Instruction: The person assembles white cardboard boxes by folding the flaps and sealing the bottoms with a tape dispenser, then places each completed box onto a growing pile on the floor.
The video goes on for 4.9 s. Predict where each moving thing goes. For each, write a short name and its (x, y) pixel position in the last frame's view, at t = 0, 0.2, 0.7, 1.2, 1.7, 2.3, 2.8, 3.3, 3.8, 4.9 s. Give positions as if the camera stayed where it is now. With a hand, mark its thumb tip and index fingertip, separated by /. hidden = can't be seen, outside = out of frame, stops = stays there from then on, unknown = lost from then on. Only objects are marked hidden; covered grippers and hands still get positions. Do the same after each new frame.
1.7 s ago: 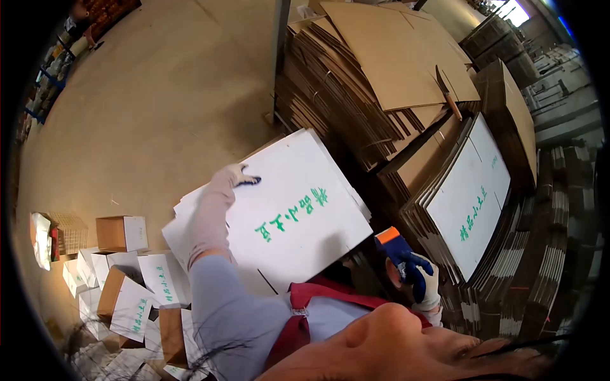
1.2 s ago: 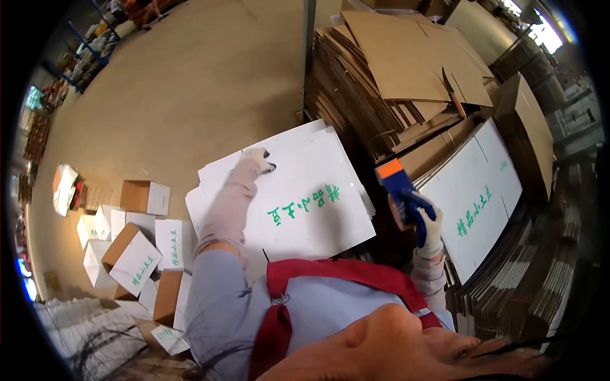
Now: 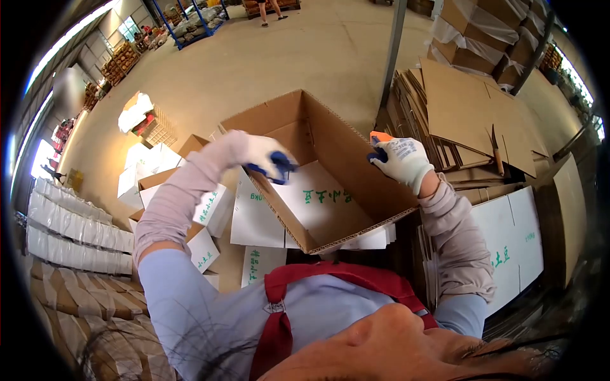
blue and orange tape dispenser: (383, 143) (381, 140) (381, 134) (361, 159) (307, 164) (312, 160) (305, 147) (392, 265) (346, 235) (411, 228)
white cardboard box: (319, 171) (319, 168) (318, 173) (315, 189) (326, 189) (328, 187) (336, 190) (337, 193) (295, 183) (134, 276)
white cardboard box: (267, 217) (267, 217) (267, 217) (267, 217) (267, 217) (267, 217) (267, 217) (267, 217) (267, 217) (313, 190)
left hand: (284, 186)/(300, 172) (365, 243)/(363, 218) (322, 142)/(316, 126) (269, 110)/(260, 97) (311, 113)/(301, 118) (298, 138)/(304, 151) (278, 137)/(272, 136) (311, 117)/(300, 116) (230, 132)/(223, 132) (313, 155)/(319, 143)
right hand: (374, 157)/(383, 152) (373, 154)/(381, 150) (372, 150)/(381, 150) (346, 192)/(343, 181) (332, 178)/(327, 167) (330, 182)/(324, 174) (319, 158)/(313, 149) (408, 291)/(402, 279) (344, 227)/(338, 220) (427, 239)/(423, 229)

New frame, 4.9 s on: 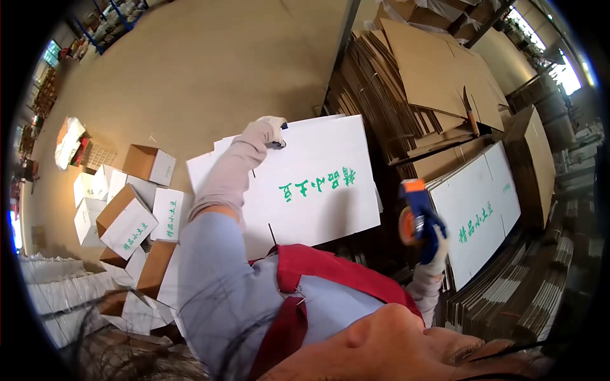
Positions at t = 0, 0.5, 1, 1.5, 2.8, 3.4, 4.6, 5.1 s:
blue and orange tape dispenser: (417, 211) (356, 120) (382, 124) (375, 129) (297, 167) (301, 174) (389, 245) (230, 244)
white cardboard box: (295, 186) (325, 180) (308, 173) (299, 178) (302, 179) (301, 177) (310, 177) (144, 220)
left hand: (282, 143)/(285, 127) (315, 210)/(325, 196) (241, 216)/(246, 195) (345, 228)/(328, 224) (270, 100)/(257, 105) (273, 151)/(281, 162) (268, 107)/(253, 111) (59, 219)/(51, 230)
right hand: (435, 221)/(428, 210) (358, 126)/(362, 116) (374, 140)/(376, 126) (367, 153)/(371, 144) (329, 196)/(318, 180) (332, 200)/(317, 186) (406, 260)/(402, 250) (262, 230)/(249, 233)

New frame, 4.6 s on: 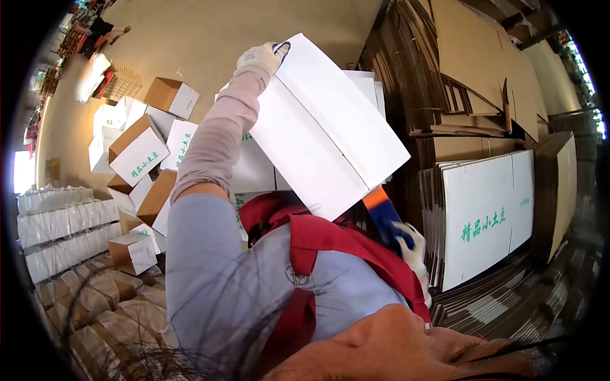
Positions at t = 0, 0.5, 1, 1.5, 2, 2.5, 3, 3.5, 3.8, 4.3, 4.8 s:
blue and orange tape dispenser: (385, 215) (211, 171) (294, 160) (434, 177) (369, 52) (394, 79) (384, 85) (387, 85) (384, 86) (357, 107) (289, 119)
white cardboard box: (322, 126) (138, 150) (117, 222) stops
white cardboard box: (259, 170) (259, 170) (284, 131) (295, 134) (319, 119) (303, 119) (292, 123) (296, 122) (303, 120) (300, 128) (306, 130)
left hand: (286, 45)/(272, 49) (64, 142)/(56, 153) (286, 95)/(285, 74) (297, 91)/(296, 76) (294, 126)/(302, 125) (233, 156)/(241, 133) (329, 181)/(313, 175) (248, 70)/(230, 53) (243, 78)/(239, 67) (235, 55)/(224, 38) (273, 46)/(264, 51)
right hand: (399, 237)/(397, 226) (243, 161)/(232, 163) (313, 168)/(304, 160) (452, 198)/(450, 181) (363, 53)/(369, 46) (379, 95)/(387, 80) (371, 110)/(378, 100) (364, 112)/(374, 106) (372, 109)/(383, 107) (347, 147)/(340, 132) (317, 148)/(310, 135)

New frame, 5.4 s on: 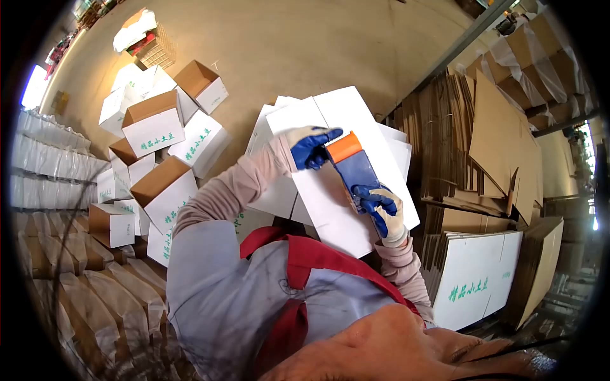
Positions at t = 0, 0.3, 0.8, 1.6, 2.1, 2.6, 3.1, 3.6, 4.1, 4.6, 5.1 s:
blue and orange tape dispenser: (354, 168) (350, 145) (356, 163) (336, 207) (322, 198) (421, 253) (454, 150) (448, 155) (436, 167) (440, 165) (399, 177)
white cardboard box: (341, 171) (342, 171) (350, 179) (234, 156) (111, 196) stops
white cardboard box: (276, 195) (276, 195) (276, 195) (276, 195) (276, 195) (334, 174) (393, 198) (398, 198) (384, 205) (378, 197) (350, 177)
left hand: (336, 130)/(339, 143) (322, 93)/(315, 87) (340, 96)/(325, 93) (172, 84)/(157, 81) (298, 108)/(287, 90) (343, 135)/(345, 121) (352, 173)/(363, 172) (307, 190)/(313, 168) (385, 230)/(367, 228) (332, 122)/(333, 103) (341, 78)/(329, 66)
right hand: (371, 208)/(362, 197) (366, 175)/(357, 158) (375, 195)/(366, 179) (345, 216)/(337, 211) (338, 209)/(330, 201) (433, 267)/(432, 256) (460, 161)/(456, 152) (431, 167)/(438, 160) (421, 188)/(426, 179) (416, 186)/(422, 179) (383, 209)/(381, 193)

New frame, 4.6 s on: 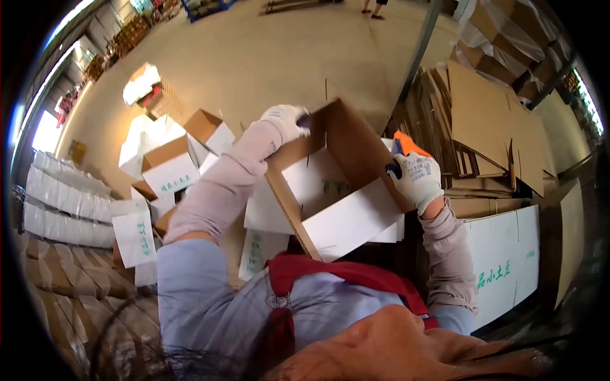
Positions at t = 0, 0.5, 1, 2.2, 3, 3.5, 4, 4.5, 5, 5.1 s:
blue and orange tape dispenser: (407, 149) (374, 170) (327, 167) (321, 155) (363, 232) (289, 194) (404, 241) (449, 142) (383, 119) (408, 127)
white cardboard box: (334, 179) (316, 173) (315, 167) (329, 173) (279, 175) (115, 135) hidden hidden hidden hidden
white cardboard box: (267, 211) (267, 211) (267, 211) (267, 211) (267, 211) (267, 211) (329, 191) (354, 190) (348, 170) (341, 166)
left hand: (303, 135)/(302, 119) (308, 98)/(298, 91) (308, 106)/(299, 107) (314, 115)/(306, 116) (241, 114)/(230, 123) (225, 117)/(220, 113) (331, 161)/(335, 150) (325, 176)/(339, 171) (309, 187)/(317, 165) (274, 176)/(281, 155)
right hand: (388, 173)/(395, 167) (366, 204)/(359, 189) (343, 194)/(337, 186) (339, 178)/(330, 165) (359, 225)/(352, 217) (303, 200)/(296, 195) (411, 249)/(412, 240) (452, 162)/(451, 149) (372, 130)/(380, 129) (397, 142)/(404, 141)

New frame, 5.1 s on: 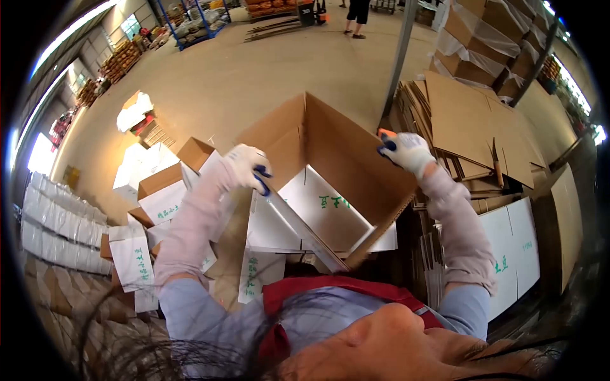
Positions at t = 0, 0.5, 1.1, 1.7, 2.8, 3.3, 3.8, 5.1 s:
blue and orange tape dispenser: (387, 139) (384, 158) (381, 158) (335, 161) (307, 169) (348, 217) (379, 267) (385, 248)
white cardboard box: (326, 181) (320, 193) (310, 195) (309, 194) (301, 188) (328, 201) (324, 205) (116, 189)
white cardboard box: (281, 224) (281, 224) (281, 224) (281, 224) (281, 224) (281, 224) (281, 224) (315, 197)
left hand: (265, 196)/(271, 176) (359, 233)/(348, 237) (298, 190)/(294, 179) (305, 131)/(297, 134) (277, 139)/(273, 139) (311, 142)/(300, 138) (297, 140)/(284, 147) (317, 182)/(318, 170)
right hand: (378, 155)/(384, 153) (374, 176)/(380, 174) (360, 188)/(366, 182) (351, 195)/(344, 182) (323, 182)/(315, 176) (371, 240)/(362, 230) (377, 266)/(372, 252) (389, 270)/(389, 259)

